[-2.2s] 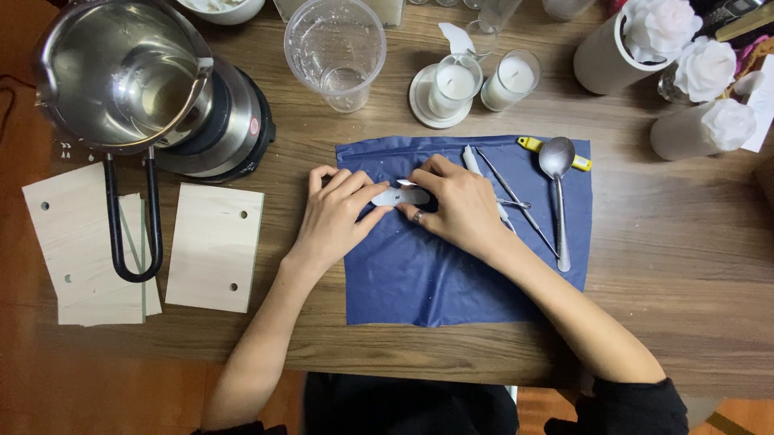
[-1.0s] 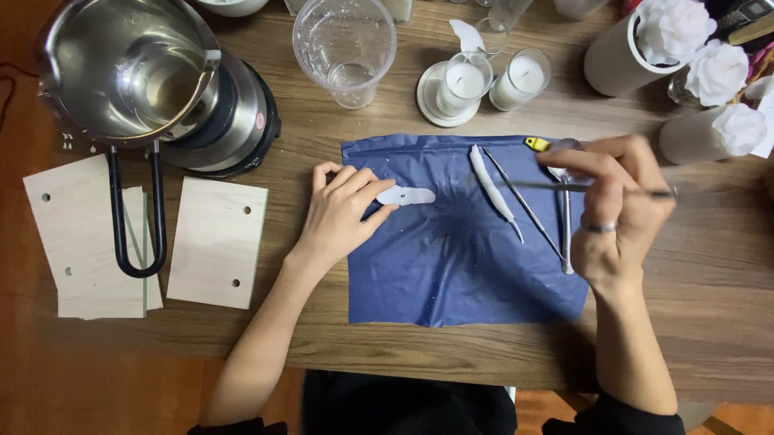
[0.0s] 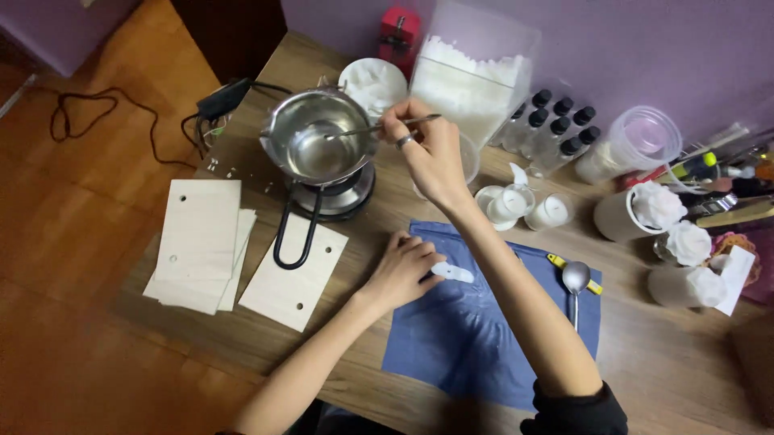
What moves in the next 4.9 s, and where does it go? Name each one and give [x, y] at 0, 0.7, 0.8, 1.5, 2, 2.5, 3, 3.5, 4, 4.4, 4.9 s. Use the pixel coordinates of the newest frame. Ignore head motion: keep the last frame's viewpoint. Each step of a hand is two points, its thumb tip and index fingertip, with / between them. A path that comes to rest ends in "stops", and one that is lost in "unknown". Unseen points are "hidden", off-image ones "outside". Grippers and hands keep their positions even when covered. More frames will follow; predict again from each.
thin double-ended metal spatula: [382, 127] [443, 152] [494, 183] [521, 294] [517, 299] [513, 304] stops
right hand: [385, 116]/[381, 125] [471, 144]/[460, 147] [527, 181]/[518, 185] [546, 294]/[530, 296] [532, 301]/[515, 302] [525, 311]/[509, 309] stops

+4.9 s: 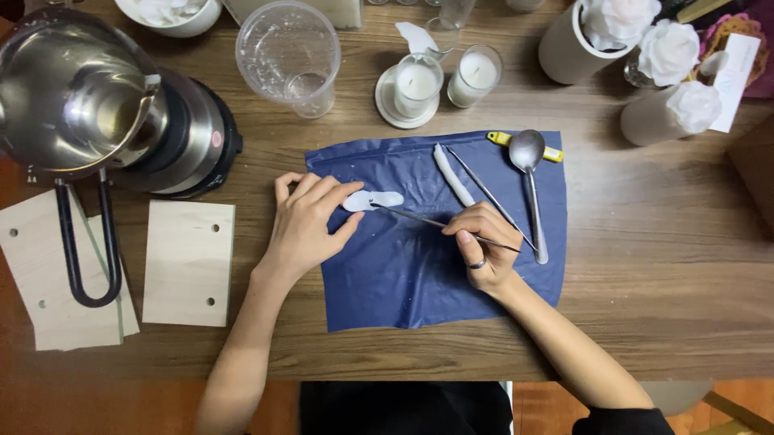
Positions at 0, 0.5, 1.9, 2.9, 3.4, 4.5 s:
right hand: [459, 231]/[443, 232] [455, 232]/[441, 234] [454, 235]/[439, 235] [457, 230]/[442, 230] [457, 234]/[441, 234] [458, 247]/[443, 245]

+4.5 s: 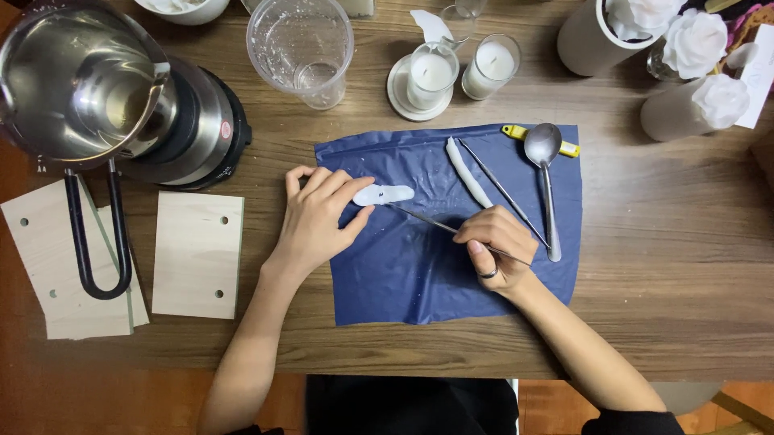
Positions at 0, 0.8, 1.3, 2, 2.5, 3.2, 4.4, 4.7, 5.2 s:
thin double-ended metal spatula: [458, 232] [451, 235] [451, 234] [352, 63] [139, 44] [347, 71] [438, 237] [431, 240] [435, 245]
right hand: [470, 244]/[455, 241] [461, 247]/[445, 243] [464, 248]/[448, 244] [403, 42]/[377, 54] [131, 9]/[153, 57] [415, 41]/[394, 73] [442, 249]/[432, 248] [440, 258]/[430, 253] [440, 264]/[430, 257]

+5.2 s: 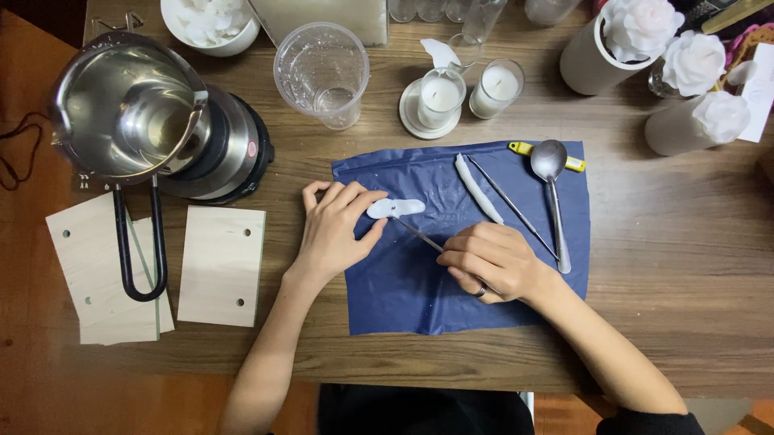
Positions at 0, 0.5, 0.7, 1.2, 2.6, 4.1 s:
thin double-ended metal spatula: [446, 253] [450, 246] [455, 246] [472, 226] [467, 214] [475, 217]
right hand: [451, 270]/[442, 265] [460, 265]/[449, 260] [462, 257]/[450, 257] [489, 227]/[471, 229] [487, 205]/[469, 215] [494, 217]/[476, 222]

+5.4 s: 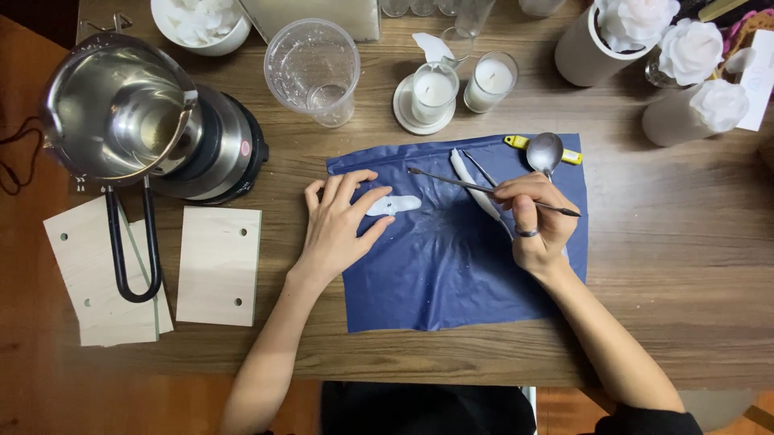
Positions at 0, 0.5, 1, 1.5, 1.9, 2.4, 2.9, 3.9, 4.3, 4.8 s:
white wax petal piece: [392, 204] [394, 204] [393, 205] [393, 206] [392, 215] [358, 194] [353, 192] [368, 207] [369, 210] [373, 215]
thin double-ended metal spatula: [492, 191] [501, 190] [497, 190] [502, 189] [502, 188] [501, 189] [453, 238] [411, 221] stops
left hand: [388, 217]/[387, 192] [394, 216]/[395, 190] [396, 214]/[399, 196] [395, 216]/[393, 198] [392, 220]/[396, 201] [359, 196]/[361, 184] [356, 192]/[360, 181] [373, 209]/[373, 201] [376, 210]/[374, 207] [381, 214]/[381, 213]
right hand: [520, 195]/[498, 195] [532, 194]/[507, 195] [524, 193]/[500, 195] [533, 193]/[507, 193] [533, 192]/[507, 194] [532, 193]/[507, 195] [443, 237]/[433, 226] [393, 214]/[392, 202] [380, 218]/[381, 210] [381, 219]/[381, 217]

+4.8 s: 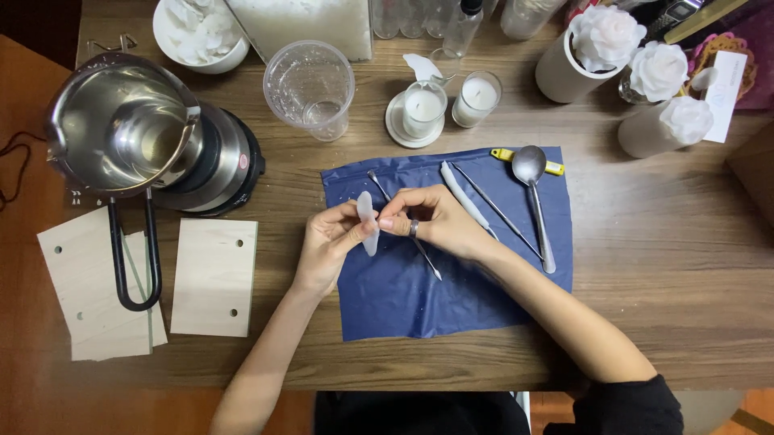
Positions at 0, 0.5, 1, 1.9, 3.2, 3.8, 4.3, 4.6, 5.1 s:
white wax petal piece: [368, 222] [364, 216] [357, 212] [345, 205] [370, 210] [346, 204] [388, 216] [388, 222] [367, 214]
left hand: [376, 222]/[376, 220] [370, 214]/[370, 209] [361, 209]/[352, 216] [348, 203]/[355, 192] [366, 224]/[369, 205] [331, 200]/[347, 186] [379, 229]/[380, 203] [381, 238]/[376, 195] [369, 220]/[365, 196]
right hand: [376, 225]/[376, 224] [373, 217]/[372, 210] [181, 143]/[190, 140] [129, 87]/[135, 77] [418, 210]/[408, 194] [420, 256]/[435, 250] [424, 229]/[402, 222] [391, 223]/[390, 232] [415, 207]/[425, 205]

